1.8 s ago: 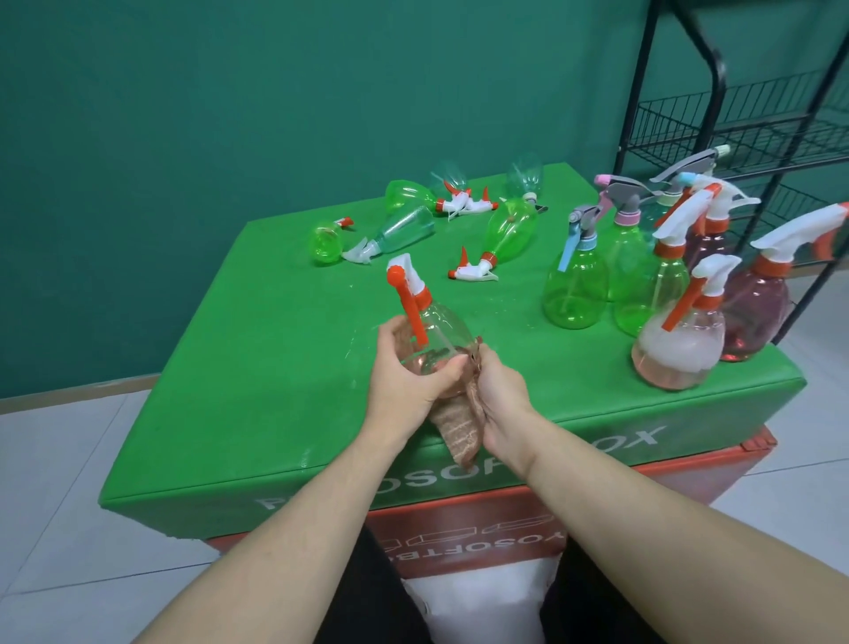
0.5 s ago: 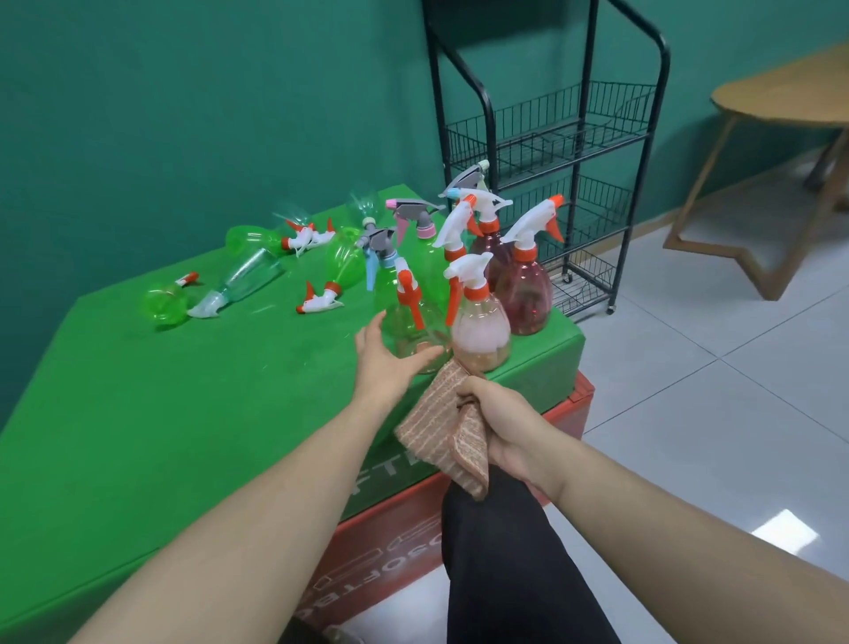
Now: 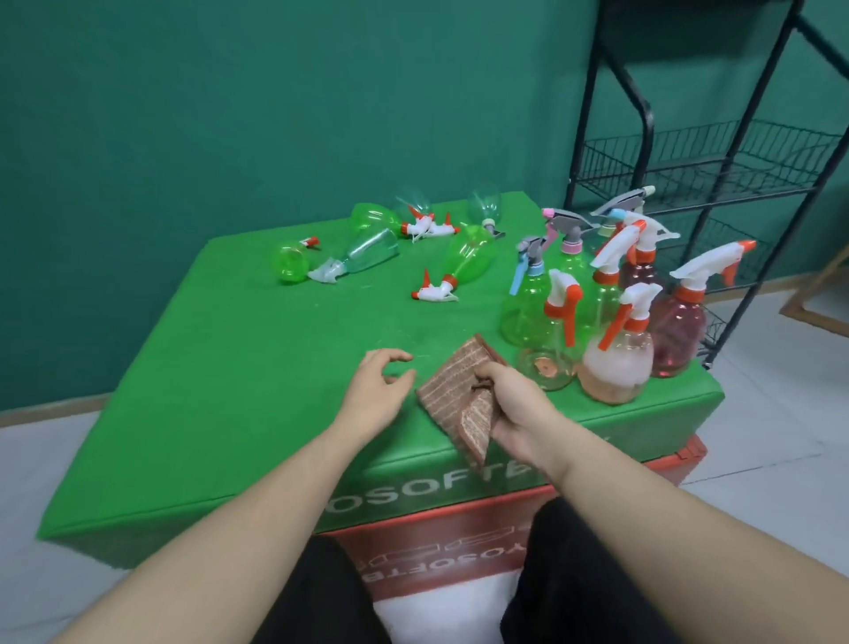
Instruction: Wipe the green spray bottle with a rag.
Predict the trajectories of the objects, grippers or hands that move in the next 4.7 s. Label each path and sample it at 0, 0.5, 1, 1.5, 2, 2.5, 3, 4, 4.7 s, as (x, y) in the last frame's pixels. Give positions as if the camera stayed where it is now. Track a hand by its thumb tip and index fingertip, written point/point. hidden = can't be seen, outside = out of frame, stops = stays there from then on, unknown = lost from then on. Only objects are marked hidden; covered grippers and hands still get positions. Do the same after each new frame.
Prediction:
brown striped rag: (462, 396) (445, 329) (446, 330) (424, 347) (406, 376) (410, 398) (412, 401) (415, 406) (375, 399)
green spray bottle with white and orange trigger: (463, 260) (463, 260) (448, 265) (353, 300) (287, 364) (295, 379) (309, 395) (291, 412) (299, 422)
left hand: (413, 370)/(411, 355) (411, 303)/(413, 284) (429, 304)/(439, 299) (367, 337)/(368, 329) (341, 388)/(334, 384) (345, 400)/(354, 385) (277, 394)/(342, 369) (308, 438)/(297, 382) (318, 443)/(307, 388)
right hand: (475, 377)/(467, 374) (457, 316)/(449, 314) (460, 314)/(453, 312) (434, 331)/(424, 327) (417, 356)/(407, 353) (423, 378)/(412, 377) (427, 382)/(415, 384) (417, 393)/(410, 390) (375, 385)/(358, 388)

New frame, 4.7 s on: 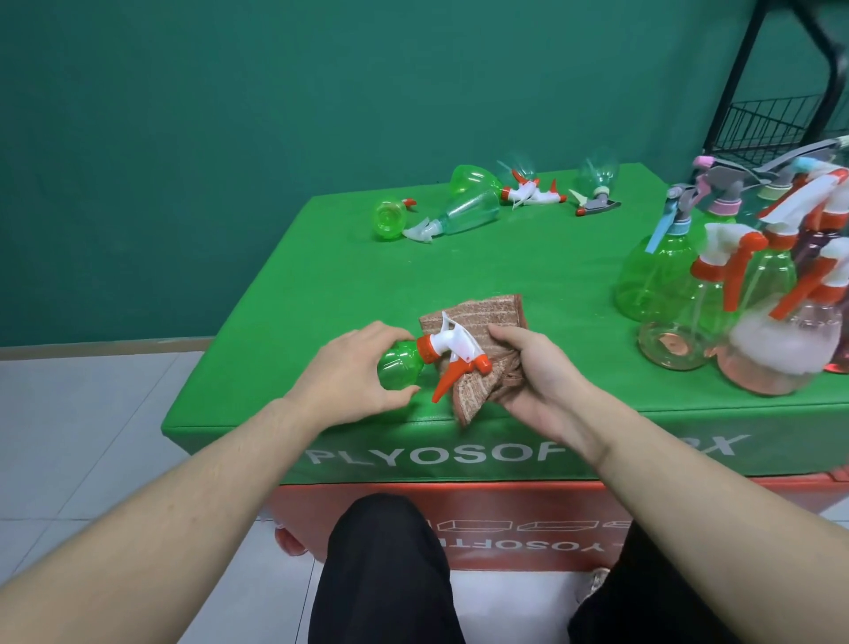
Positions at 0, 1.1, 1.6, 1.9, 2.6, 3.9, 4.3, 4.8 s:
brown striped rag: (483, 348) (492, 341) (471, 337) (503, 339) (533, 342) (538, 346) (523, 337) (550, 366)
green spray bottle with white and orange trigger: (401, 363) (406, 357) (413, 362) (420, 356) (464, 353) (454, 355) (453, 357) (445, 356)
left hand: (420, 385)/(411, 330) (425, 379)/(414, 328) (429, 383)/(426, 329) (437, 376)/(432, 320) (478, 374)/(474, 316) (473, 375)/(465, 321) (473, 377)/(465, 323) (463, 377)/(458, 322)
right hand: (485, 333)/(465, 335) (506, 320)/(479, 330) (488, 321)/(466, 326) (523, 322)/(494, 327) (551, 323)/(524, 331) (529, 316)/(508, 337) (512, 309)/(503, 342) (547, 337)/(529, 359)

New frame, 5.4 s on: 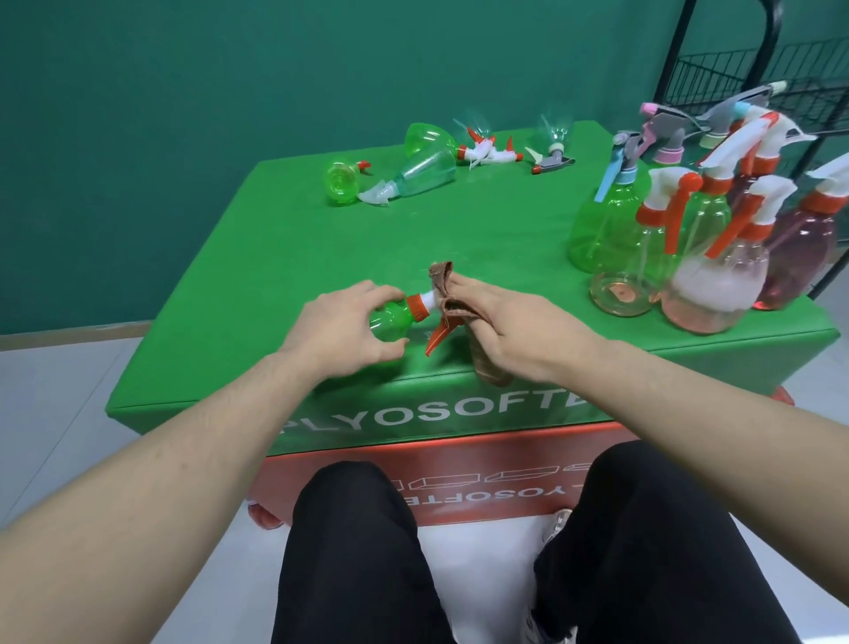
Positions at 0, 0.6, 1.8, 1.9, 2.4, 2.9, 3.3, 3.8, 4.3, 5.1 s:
brown striped rag: (460, 312) (432, 301) (450, 310) (448, 312) (438, 318) (423, 337) (425, 314) (421, 316) (451, 270) (436, 309)
green spray bottle with white and orange trigger: (391, 319) (394, 320) (395, 322) (395, 322) (397, 319) (397, 316) (393, 313) (377, 303) (376, 299) (378, 295)
left hand: (411, 336)/(404, 285) (415, 335)/(408, 286) (401, 364)/(405, 288) (402, 361)/(405, 288) (404, 350)/(400, 280) (409, 346)/(397, 279) (402, 346)/(391, 279) (394, 331)/(373, 272) (406, 305)/(364, 259) (409, 306)/(364, 263)
right hand: (471, 318)/(440, 276) (449, 308)/(421, 276) (472, 342)/(451, 299) (467, 345)/(450, 301) (440, 345)/(428, 316) (428, 345)/(430, 332) (429, 323)/(425, 308) (437, 346)/(428, 328) (460, 249)/(439, 255) (440, 273)/(419, 288)

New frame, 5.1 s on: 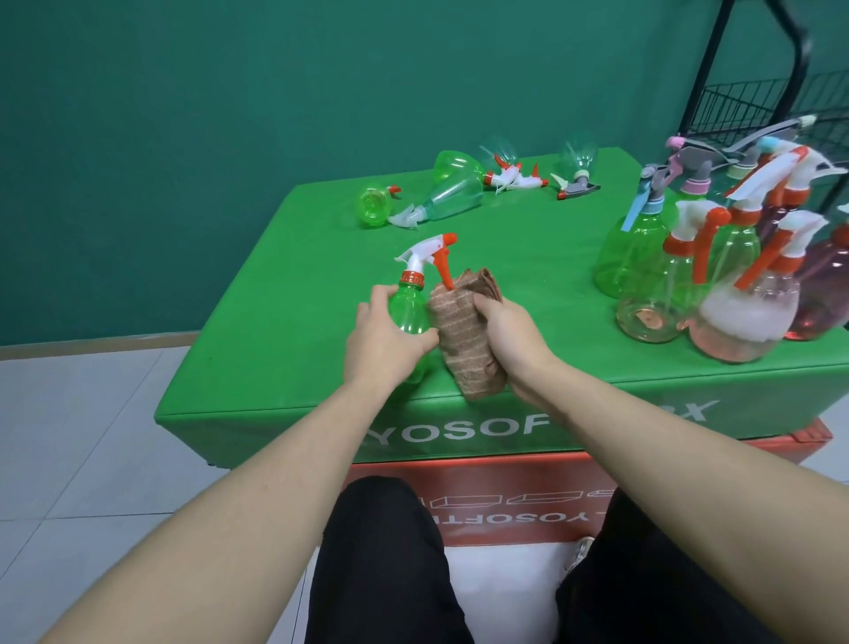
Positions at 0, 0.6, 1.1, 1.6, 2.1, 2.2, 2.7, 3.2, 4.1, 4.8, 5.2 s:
brown striped rag: (466, 332) (476, 311) (463, 278) (437, 266) (431, 250) (415, 256) (413, 271) (413, 288) (400, 306) (400, 323) (412, 335)
green spray bottle with white and orange trigger: (410, 316) (425, 326) (439, 323) (426, 324) (421, 320) (416, 319) (426, 325) (422, 328) (421, 315) (413, 322) (417, 313)
left hand: (440, 328)/(398, 286) (430, 308)/(425, 308) (436, 312)/(446, 314) (416, 307)/(446, 319) (406, 309)/(439, 317) (400, 306)/(437, 312) (415, 305)/(432, 309) (382, 305)/(437, 311) (397, 318)/(424, 316) (390, 311)/(433, 312) (392, 305)/(440, 320)
right hand: (471, 298)/(450, 311) (489, 286)/(470, 295) (464, 268)/(447, 268) (443, 269)/(436, 274) (438, 247)/(418, 245) (417, 272)/(397, 254) (417, 284)/(410, 268) (420, 300)/(404, 305) (392, 356)/(378, 329) (416, 365)/(391, 344) (407, 374)/(404, 358)

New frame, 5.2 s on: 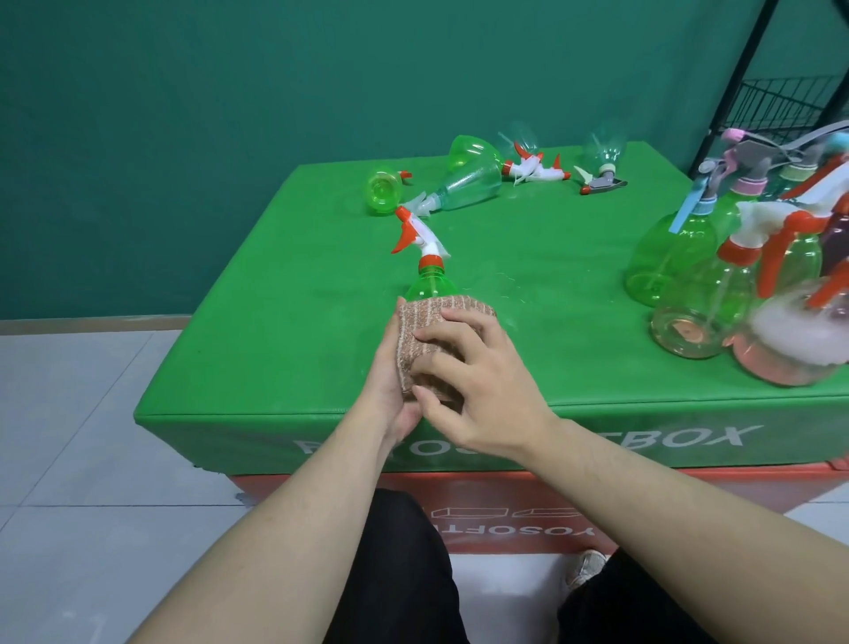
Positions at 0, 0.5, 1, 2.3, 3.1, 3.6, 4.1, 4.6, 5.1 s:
brown striped rag: (430, 339) (426, 304) (416, 336) (418, 309) (442, 336) (430, 301) (418, 329) (437, 338) (417, 307)
green spray bottle with white and orange trigger: (434, 313) (437, 324) (440, 326) (431, 332) (437, 316) (440, 331) (431, 327) stops
left hand: (407, 303)/(459, 321) (428, 316)/(458, 314) (413, 311)/(453, 316) (414, 317)/(440, 311) (419, 296)/(434, 317) (422, 315)/(451, 311) (402, 305)/(447, 311) (405, 305)/(461, 325) (422, 324)/(448, 308)
right hand: (423, 383)/(420, 365) (422, 309)/(421, 265) (418, 341)/(410, 328) (423, 295)/(412, 276) (434, 375)/(418, 345) (433, 284)/(426, 261) (419, 344)/(410, 312) (430, 373)/(415, 344) (424, 299)/(417, 269)

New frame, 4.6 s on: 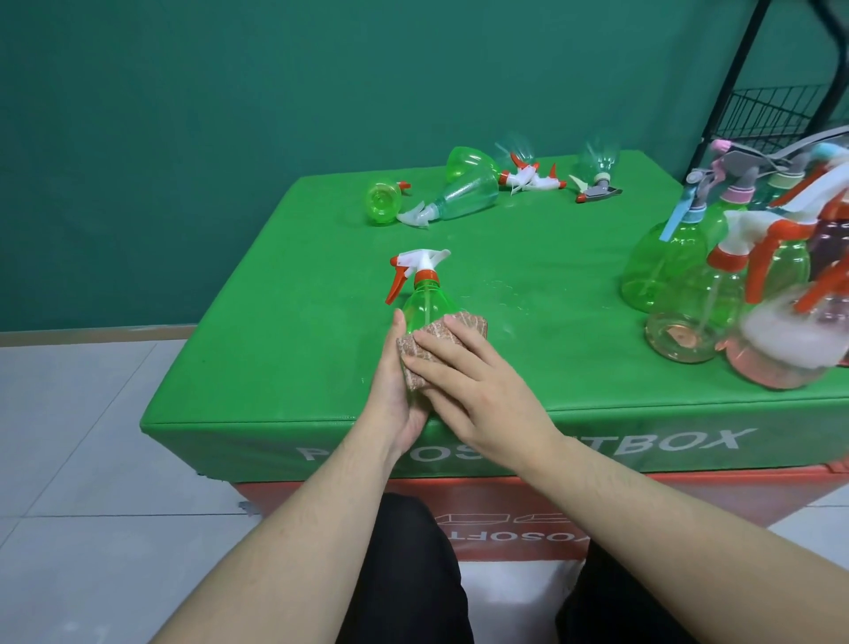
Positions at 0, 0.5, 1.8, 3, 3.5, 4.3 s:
brown striped rag: (435, 345) (416, 315) (425, 337) (434, 345) (416, 316) (431, 337)
left hand: (404, 314)/(459, 332) (421, 332)/(446, 317) (405, 320)/(449, 324) (402, 305)/(439, 329) (418, 328)/(446, 316) (417, 308)/(435, 323)
right hand: (429, 380)/(413, 352) (422, 308)/(415, 279) (414, 363)/(403, 324) (430, 387)/(407, 355) (417, 318)/(409, 281) (427, 374)/(415, 347)

